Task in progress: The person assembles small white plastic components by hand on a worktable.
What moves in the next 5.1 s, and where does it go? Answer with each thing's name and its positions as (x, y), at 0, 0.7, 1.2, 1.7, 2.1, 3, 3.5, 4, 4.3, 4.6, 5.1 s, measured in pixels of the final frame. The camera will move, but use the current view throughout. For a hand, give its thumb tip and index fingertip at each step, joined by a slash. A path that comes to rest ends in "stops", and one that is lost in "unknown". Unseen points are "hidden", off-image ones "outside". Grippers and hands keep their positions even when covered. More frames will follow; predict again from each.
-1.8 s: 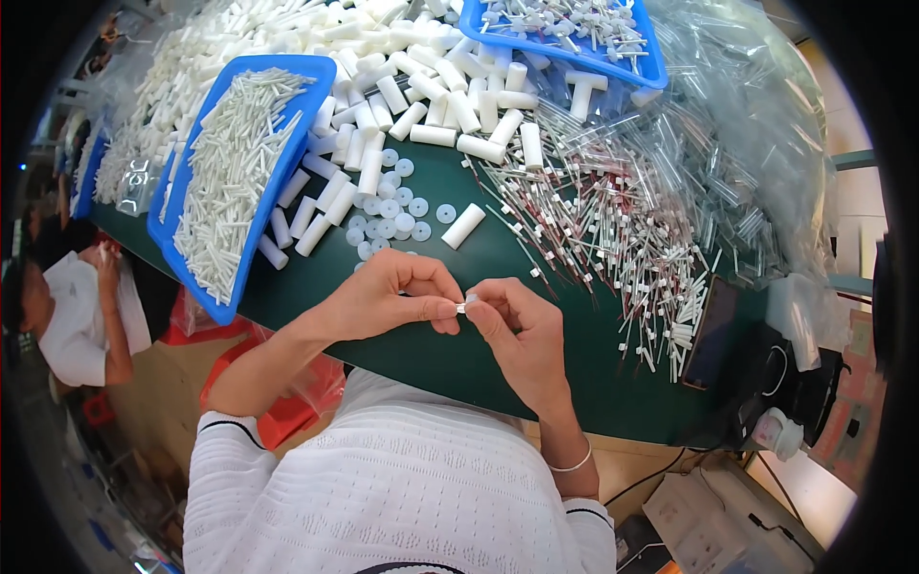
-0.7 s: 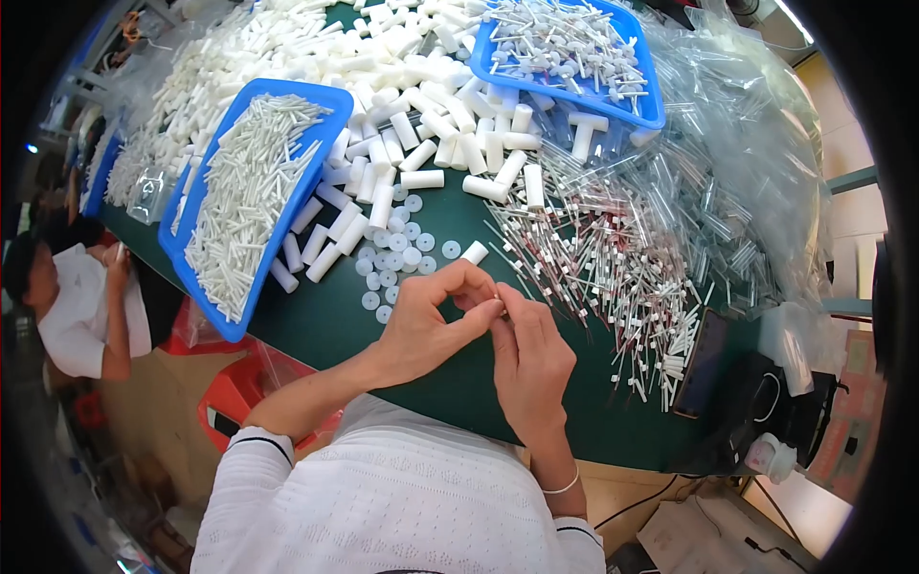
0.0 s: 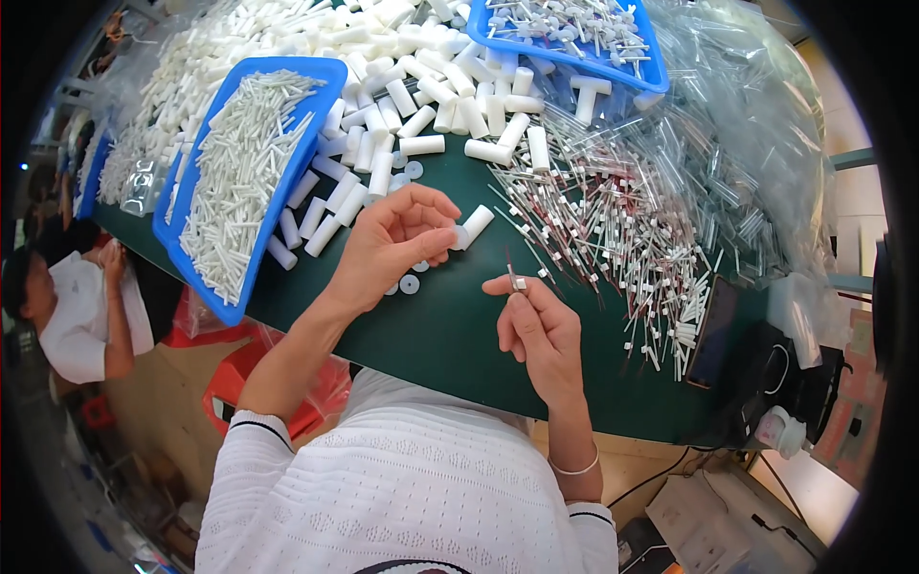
thin metal pin with white collar: (518, 284) (496, 296) (491, 286) (479, 316) (495, 304) (519, 281) (499, 303) hidden hidden hidden hidden
translucent round plastic disc: (458, 237) (463, 254) (481, 276) (481, 312) (495, 297) (536, 282) (507, 305) hidden hidden hidden hidden
thin white sleeve tube: hidden hidden hidden hidden hidden (466, 278) (489, 303) hidden hidden hidden hidden
thin metal pin with white collar: hidden hidden hidden hidden hidden (553, 267) (553, 267) (553, 267) (548, 276) (521, 275) (538, 283)
left hand: (453, 230)/(454, 216) (445, 247)/(469, 236) (467, 280)/(481, 259) (440, 297)/(448, 270) (303, 123)/(296, 121) (472, 287)/(483, 271) (479, 308)/(484, 300) (535, 186)/(532, 185) (554, 201)/(564, 174) (492, 284)/(495, 272) (423, 189)/(426, 179)
right hand: (515, 295)/(490, 286) (495, 308)/(496, 305) (484, 299)/(488, 292) (491, 309)/(465, 295) (490, 309)/(487, 281) (543, 295)/(537, 260) (504, 317)/(507, 287) (545, 294)/(560, 258) (549, 284)/(555, 282) (529, 287)/(545, 271) (532, 284)/(513, 271)

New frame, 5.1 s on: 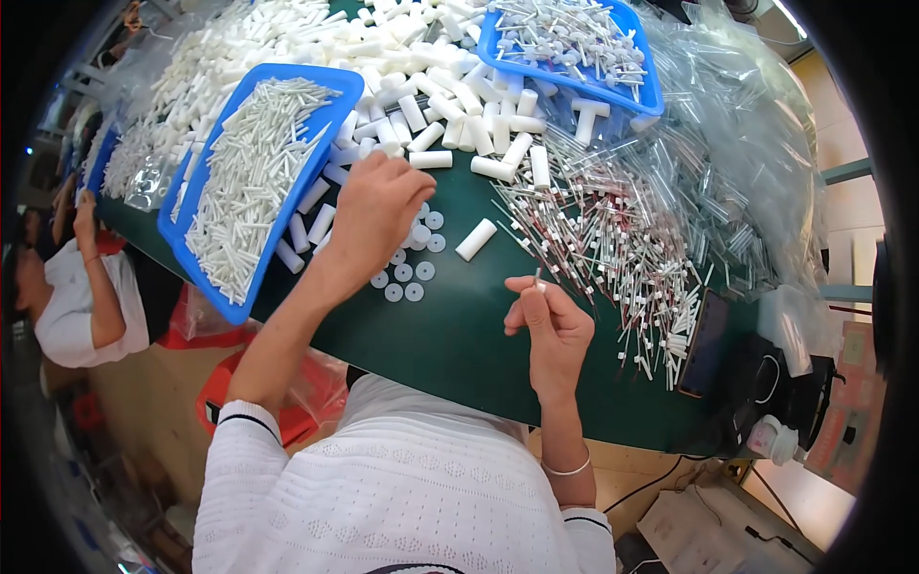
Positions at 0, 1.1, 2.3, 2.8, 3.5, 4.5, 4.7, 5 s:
thin metal pin with white collar: (540, 286) (516, 308) (499, 319) (513, 311) (537, 271) (498, 317) hidden hidden
translucent round plastic disc: hidden (484, 279) (496, 317) (516, 304) (556, 274) (497, 316) (545, 207) hidden
thin white sleeve tube: hidden hidden hidden hidden (472, 264) (481, 323) hidden hidden
left hand: (429, 200)/(432, 190) (468, 278)/(483, 253) (444, 263)/(456, 243) (309, 130)/(309, 121) (458, 274)/(474, 257) (479, 322)/(481, 319) (519, 213)/(515, 212) (562, 114)/(559, 96)
right hand: (532, 290)/(514, 279) (508, 318)/(511, 322) (486, 334)/(478, 310) (512, 313)/(508, 289) (559, 286)/(556, 258) (489, 325)/(496, 308) (526, 288)/(532, 267) (533, 271)/(531, 259)

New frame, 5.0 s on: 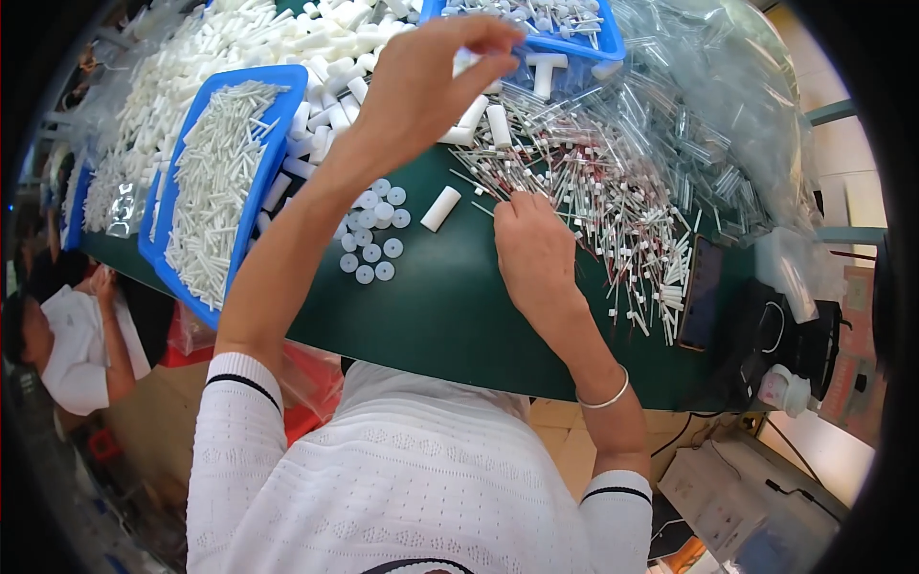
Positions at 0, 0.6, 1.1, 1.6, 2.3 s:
translucent round plastic disc: (379, 165) (379, 165) (382, 164) (440, 239) (457, 260)
left hand: (507, 66)/(502, 50) (463, 284)/(477, 283) (387, 172)/(387, 162) (432, 229)/(448, 217) (442, 259)/(456, 236)
right hand: (509, 237)/(505, 224) (482, 273)/(491, 253) (495, 265)/(486, 276) (473, 287)/(461, 282) (472, 284)/(474, 284)

